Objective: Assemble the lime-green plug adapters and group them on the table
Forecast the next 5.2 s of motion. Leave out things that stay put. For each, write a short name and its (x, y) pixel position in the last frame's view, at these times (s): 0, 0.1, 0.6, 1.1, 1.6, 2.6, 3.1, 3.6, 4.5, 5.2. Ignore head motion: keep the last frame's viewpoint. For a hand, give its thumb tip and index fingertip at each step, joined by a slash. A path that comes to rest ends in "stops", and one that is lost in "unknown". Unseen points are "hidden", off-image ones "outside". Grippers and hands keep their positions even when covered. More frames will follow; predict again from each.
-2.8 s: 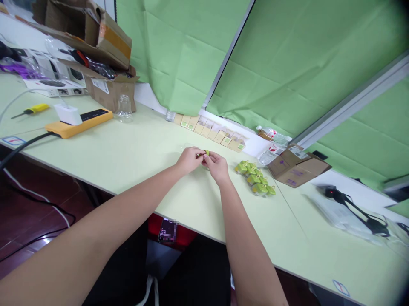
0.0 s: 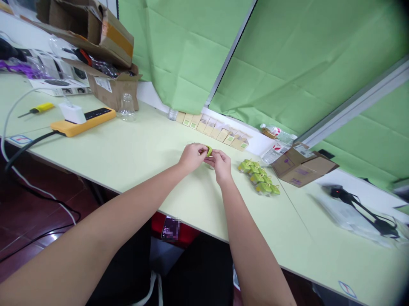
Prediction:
lime-green adapter cap: (209, 151) (210, 152) (209, 153) (213, 153) (213, 150) (220, 151) (221, 151) (222, 147) (210, 150) (204, 152)
white adapter insert: hidden hidden hidden hidden (213, 166) (213, 166) (213, 166) hidden hidden (215, 154)
left hand: (205, 152)/(209, 154) (206, 153)/(209, 153) (207, 153)/(210, 154) (209, 155)/(214, 154) (212, 158)/(216, 156) (233, 190)/(243, 176) unknown
right hand: (211, 152)/(210, 152) (211, 152)/(209, 152) (209, 153)/(210, 154) (215, 153)/(216, 154) (216, 153)/(218, 151) (221, 150)/(225, 152) (223, 151)/(225, 152) (220, 150)/(223, 151) (212, 150)/(212, 149) (212, 155)/(215, 150)

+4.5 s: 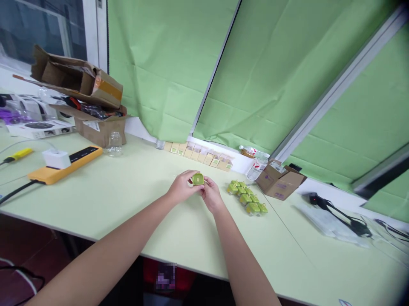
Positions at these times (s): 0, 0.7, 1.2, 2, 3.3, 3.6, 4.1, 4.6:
lime-green adapter cap: (198, 179) (193, 181) (192, 181) (190, 186) (187, 186) (188, 185) (190, 183) (199, 193)
white adapter insert: hidden (203, 181) (202, 180) (195, 184) (191, 185) (192, 184) (195, 182) (201, 196)
left hand: (202, 187)/(203, 175) (195, 187)/(196, 175) (195, 187)/(196, 175) (190, 189)/(195, 182) (190, 190)/(194, 184) (190, 190)/(194, 184) (195, 189)/(198, 179) (199, 195)/(206, 186)
right hand: (200, 180)/(200, 178) (200, 185)/(202, 178) (202, 182)/(202, 178) (193, 188)/(192, 183) (192, 191)/(190, 182) (193, 191)/(191, 182) (192, 185)/(195, 180) (203, 191)/(198, 186)

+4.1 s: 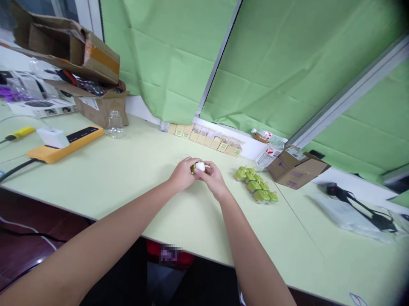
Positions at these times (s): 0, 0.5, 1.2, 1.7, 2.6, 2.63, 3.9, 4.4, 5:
lime-green adapter cap: (194, 167) (203, 180) (204, 172) (218, 169) (204, 177) (204, 177) (244, 183) stops
white adapter insert: (200, 167) (210, 176) (206, 170) (215, 170) hidden hidden hidden hidden hidden
clear plastic adapter cover: hidden (184, 161) (184, 161) (185, 161) (198, 178) (198, 178) (241, 187) stops
left hand: (200, 173)/(204, 164) (204, 180)/(212, 171) (212, 176)/(211, 163) (193, 166)/(192, 151) (207, 183)/(212, 175) (207, 183)/(212, 173) (202, 179)/(205, 174) stops
right hand: (196, 170)/(200, 164) (208, 176)/(203, 170) (210, 167)/(203, 169) (224, 164)/(222, 168) (208, 174)/(205, 174) (208, 174)/(205, 174) (247, 178)/(249, 181) (268, 171)/(269, 175) (255, 181)/(252, 187)

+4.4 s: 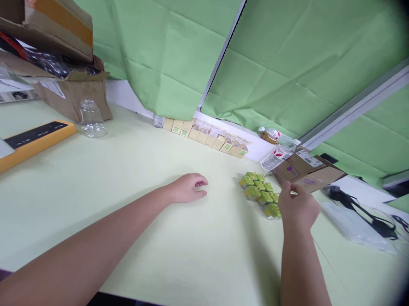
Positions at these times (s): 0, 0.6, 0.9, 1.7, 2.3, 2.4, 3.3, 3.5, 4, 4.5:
lime-green adapter cap: (273, 210) (273, 210) (267, 208) (258, 206) (221, 200) (221, 201) (222, 203) (213, 191) (213, 190) (220, 190)
clear plastic adapter cover: (270, 215) (270, 215) (268, 215) (253, 213) (221, 210) (223, 212) (225, 214) (220, 208) (209, 195) hidden
right hand: (285, 184)/(284, 188) (267, 194)/(263, 200) (271, 191)/(264, 197) (261, 205)/(261, 209) (228, 198)/(225, 199) (229, 199)/(225, 201) (229, 202)/(224, 203) (217, 199)/(214, 199) (220, 186)/(218, 187) (220, 184)/(219, 186)

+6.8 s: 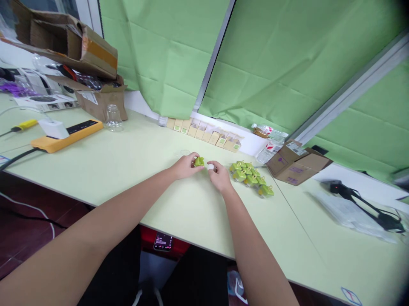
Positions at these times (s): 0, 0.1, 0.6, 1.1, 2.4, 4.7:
white adapter insert: (210, 167) (209, 167) (211, 162) (215, 160) (208, 167) (205, 172)
right hand: (210, 170)/(207, 164) (210, 171)/(206, 164) (209, 165)/(212, 157) (214, 160)/(215, 155) (207, 171)/(208, 163) (72, 286)/(76, 270)

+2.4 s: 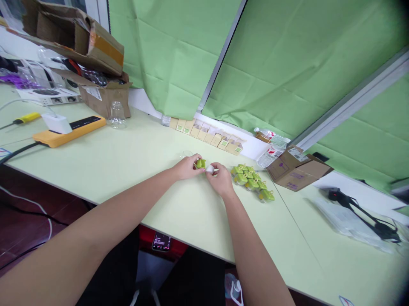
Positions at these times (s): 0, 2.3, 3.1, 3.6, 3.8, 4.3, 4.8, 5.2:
left hand: (205, 171)/(203, 163) (205, 170)/(203, 162) (202, 172)/(201, 166) (202, 173)/(201, 166) (202, 173)/(201, 165) (204, 172)/(203, 165) (202, 170)/(207, 161) (198, 166)/(203, 166)
right hand: (209, 172)/(210, 165) (74, 287)/(77, 270) (204, 166)/(201, 169) (205, 166)/(204, 166) (208, 165)/(209, 162) (209, 164)/(205, 165) (206, 164)/(203, 165) (205, 164)/(204, 165)

